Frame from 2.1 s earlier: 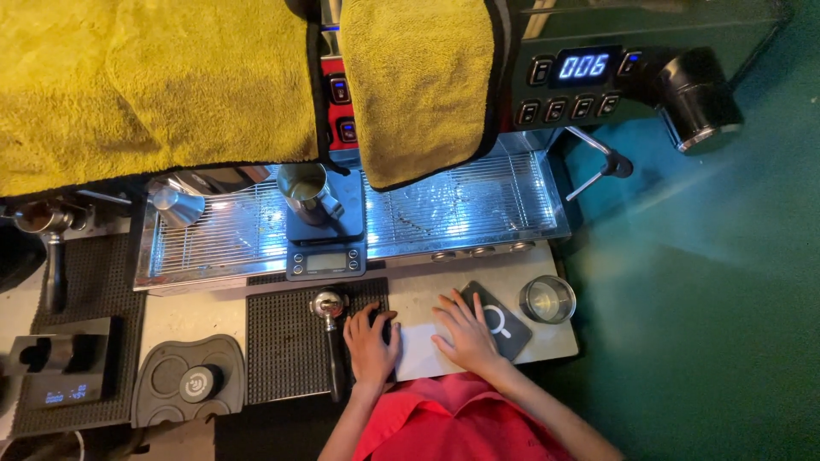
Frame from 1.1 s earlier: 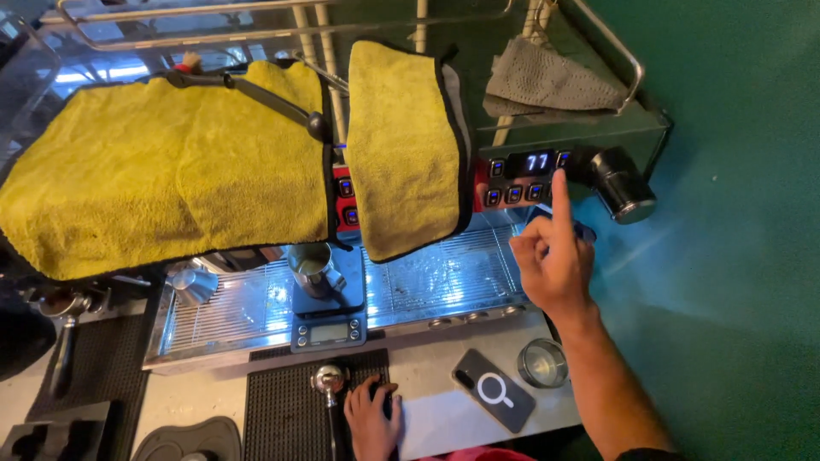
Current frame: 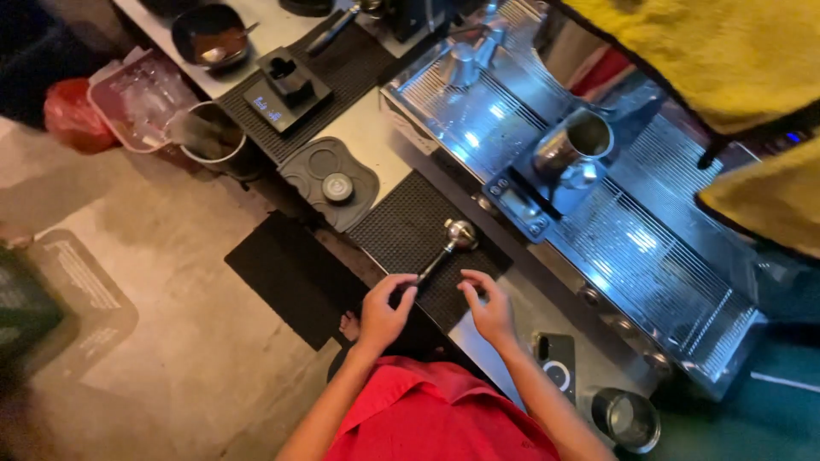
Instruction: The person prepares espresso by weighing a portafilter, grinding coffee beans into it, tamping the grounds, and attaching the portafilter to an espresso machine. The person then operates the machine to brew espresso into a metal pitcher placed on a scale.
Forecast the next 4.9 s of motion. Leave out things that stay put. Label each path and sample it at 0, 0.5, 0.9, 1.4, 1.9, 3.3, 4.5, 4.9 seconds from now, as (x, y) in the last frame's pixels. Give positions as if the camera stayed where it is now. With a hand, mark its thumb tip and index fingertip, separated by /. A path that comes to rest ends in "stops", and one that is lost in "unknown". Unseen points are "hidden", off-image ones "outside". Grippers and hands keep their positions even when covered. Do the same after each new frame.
portafilter with black handle: (351, 14) (351, 14) (351, 14) (351, 14) (351, 14) (351, 14) (342, 2) (296, 35)
metal dosing ring: outside outside outside outside outside outside outside (294, 8)
left hand: (413, 288)/(415, 279) (252, 254)/(254, 246) (188, 204)/(191, 196) (195, 114)/(199, 99) (233, 48)/(252, 32) (233, 30)/(252, 33) (207, 78)/(217, 78) (209, 75)/(217, 74)
right hand: (462, 285)/(459, 272) (287, 230)/(283, 222) (239, 179)/(233, 174) (271, 91)/(277, 78) (297, 94)/(314, 97) (294, 71)/(315, 86) (336, 18)/(329, 28) (303, 44)/(296, 65)

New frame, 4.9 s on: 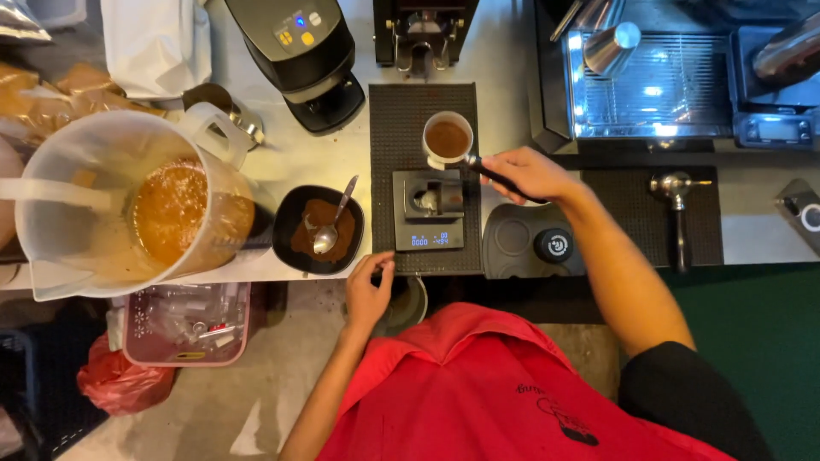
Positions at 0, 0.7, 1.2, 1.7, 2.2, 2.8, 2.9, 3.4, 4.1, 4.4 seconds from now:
portafilter with black handle: (473, 160) (457, 193) stops
black bowl of ground coffee: (318, 229) (318, 229) (318, 229) (318, 229) (314, 247) (371, 260) (379, 259) (381, 252) (362, 246) (371, 248)
metal spoon: (334, 219) (334, 219) (334, 219) (334, 219) (333, 236) (406, 244) (410, 247) (444, 227) (504, 177) (470, 209)
metal dosing ring: (447, 137) (430, 192) stops
left hand: (390, 262)/(394, 254) (393, 263)/(394, 251) (400, 273)/(394, 256) (312, 269)/(271, 267) (298, 281)/(266, 267) (336, 292)/(309, 257) (344, 290)/(316, 254) (348, 284)/(321, 251) (332, 284)/(307, 259) (340, 282)/(313, 254)
right hand: (483, 161)/(487, 184) (485, 183)/(492, 182) (462, 273)/(470, 242) (365, 258)/(382, 218) (347, 219)/(345, 209) (423, 239)/(411, 239) (427, 240)/(415, 242) (469, 208)/(457, 212) (537, 183)/(524, 181) (506, 207)/(494, 205)

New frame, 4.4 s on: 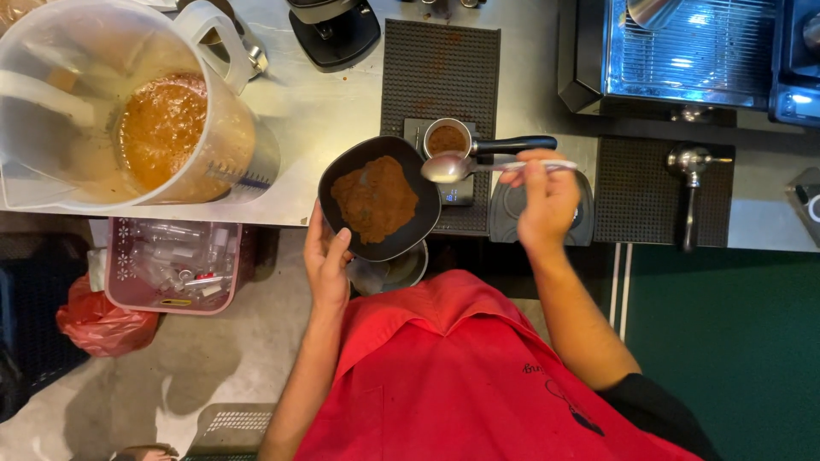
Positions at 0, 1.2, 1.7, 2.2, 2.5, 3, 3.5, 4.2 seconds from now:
portafilter with black handle: (475, 146) (517, 195) (517, 271) (521, 269) (517, 266) (516, 268) (522, 268) (523, 267)
black bowl of ground coffee: (379, 199) (321, 184) stops
metal spoon: (487, 166) (337, 173) stops
metal dosing ring: (447, 140) (495, 173) (517, 246) (530, 244) (533, 210) (518, 196) stops
round black coffee distributor: (564, 213) (564, 213) (564, 213) (564, 213) (564, 213) (570, 212) (551, 250) (539, 246)
left hand: (346, 230)/(318, 200) (335, 235)/(337, 231) (527, 263)/(528, 236) (541, 273)/(563, 227) (549, 240)/(561, 190) (556, 241)/(574, 198) (539, 274)/(554, 234) (536, 266)/(549, 245)
right hand: (532, 161)/(519, 159) (531, 197)/(526, 225) (525, 292)/(510, 305) (529, 289)/(519, 303) (530, 288)/(522, 302) (530, 287)/(523, 300) (538, 289)/(532, 305) (540, 290)/(534, 305)

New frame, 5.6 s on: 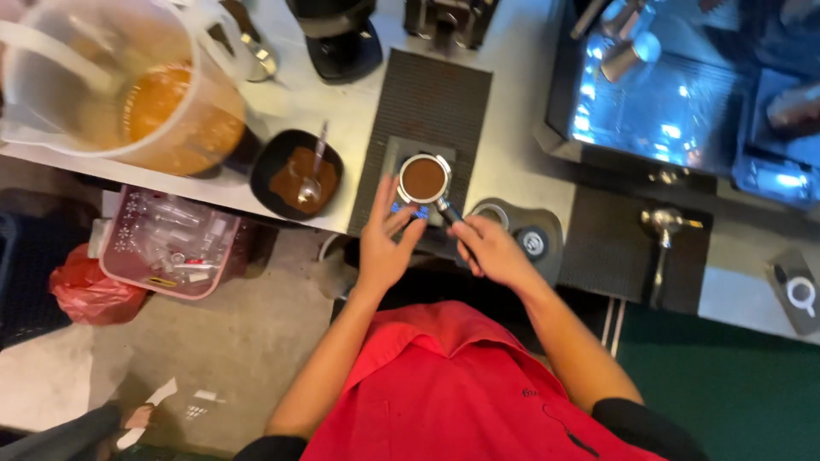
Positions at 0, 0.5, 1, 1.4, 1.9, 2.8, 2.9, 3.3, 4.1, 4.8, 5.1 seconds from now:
portafilter with black handle: (441, 202) (358, 58) (350, 49) (353, 51) (353, 58) (698, 321) (729, 332) (751, 279) (793, 71) outside outside
left hand: (420, 222)/(388, 180) (386, 234)/(356, 192) (392, 236)/(359, 195) (390, 235)/(358, 193) (386, 237)/(355, 193) (658, 304)/(651, 319) (686, 317)/(694, 321) (665, 295)/(669, 288) (637, 263)/(638, 261) (643, 256)/(650, 254) (731, 220)/(733, 182)
right hand: (453, 223)/(456, 250) (363, 76)/(368, 92) (341, 46)/(346, 69) (341, 45)/(347, 69) (353, 65)/(360, 90) (685, 337)/(665, 330) (719, 346)/(698, 338) (746, 301)/(725, 298) (814, 67)/(797, 61) outside outside

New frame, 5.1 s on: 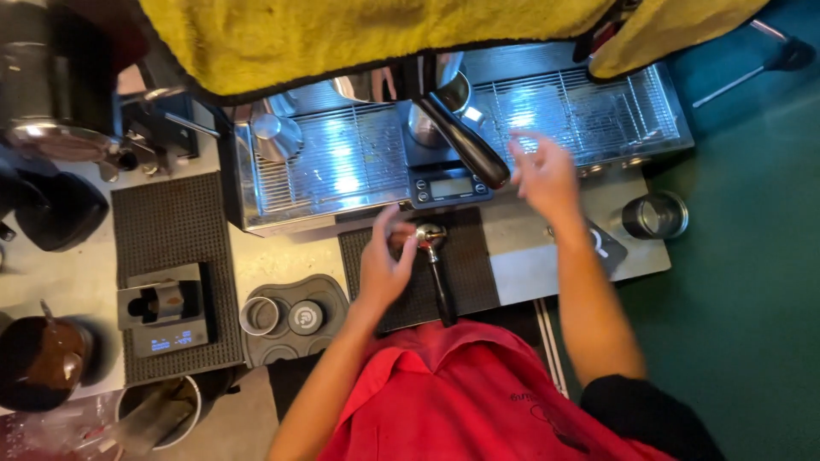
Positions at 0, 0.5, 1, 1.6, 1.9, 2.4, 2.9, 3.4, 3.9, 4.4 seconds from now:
black digital scale with green display: (443, 166) (442, 167) (389, 182) stops
stainless steel pitcher: (436, 115) (432, 111) (371, 131) stops
left hand: (413, 242)/(396, 209) (416, 210)/(401, 178) (362, 232)/(347, 203) (365, 238)/(352, 213) (397, 284)/(383, 255) (399, 282)/(384, 257) (399, 282)/(384, 256) (400, 281)/(385, 257) (400, 284)/(385, 260) (401, 287)/(384, 263)
right hand: (504, 148)/(505, 136) (477, 187)/(485, 154) (436, 195)/(433, 172) (456, 206)/(453, 183) (450, 258)/(449, 233) (447, 259)/(448, 233) (476, 240)/(474, 223) (557, 61)/outside (463, 261)/(470, 259) (441, 282)/(438, 280)

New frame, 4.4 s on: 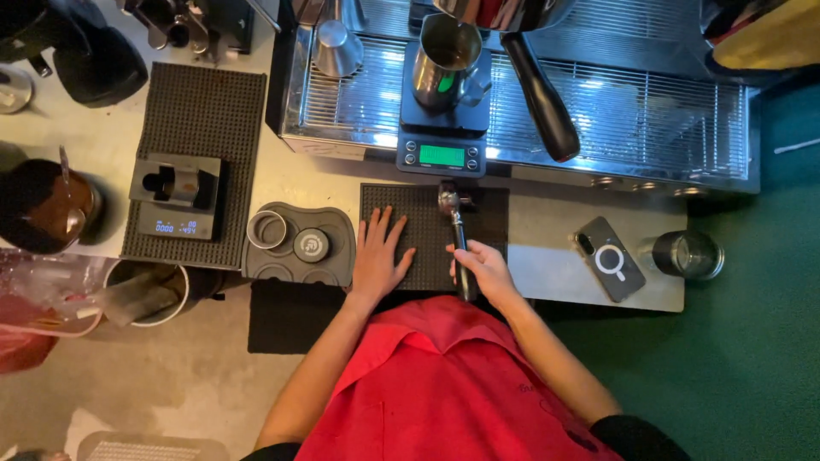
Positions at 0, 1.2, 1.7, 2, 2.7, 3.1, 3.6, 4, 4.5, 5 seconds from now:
portafilter with black handle: (457, 225) (298, 249) (235, 267) (201, 231) (157, 174) stops
metal dosing ring: (266, 229) (214, 230) (205, 253) (174, 222) (136, 171) (120, 171) stops
left hand: (413, 245)/(404, 216) (237, 252)/(211, 207) (222, 277)/(187, 220) (132, 245)/(95, 189) (132, 207)/(129, 154) (116, 268)/(93, 204) (153, 258)/(123, 204) stops
right hand: (454, 252)/(451, 249) (309, 257)/(316, 256) (241, 278)/(259, 263) (207, 246)/(225, 230) (155, 180)/(186, 175) (182, 265)/(192, 231) (173, 244)/(199, 202) (180, 237)/(206, 208) (173, 238)/(204, 202) (166, 251)/(205, 202)

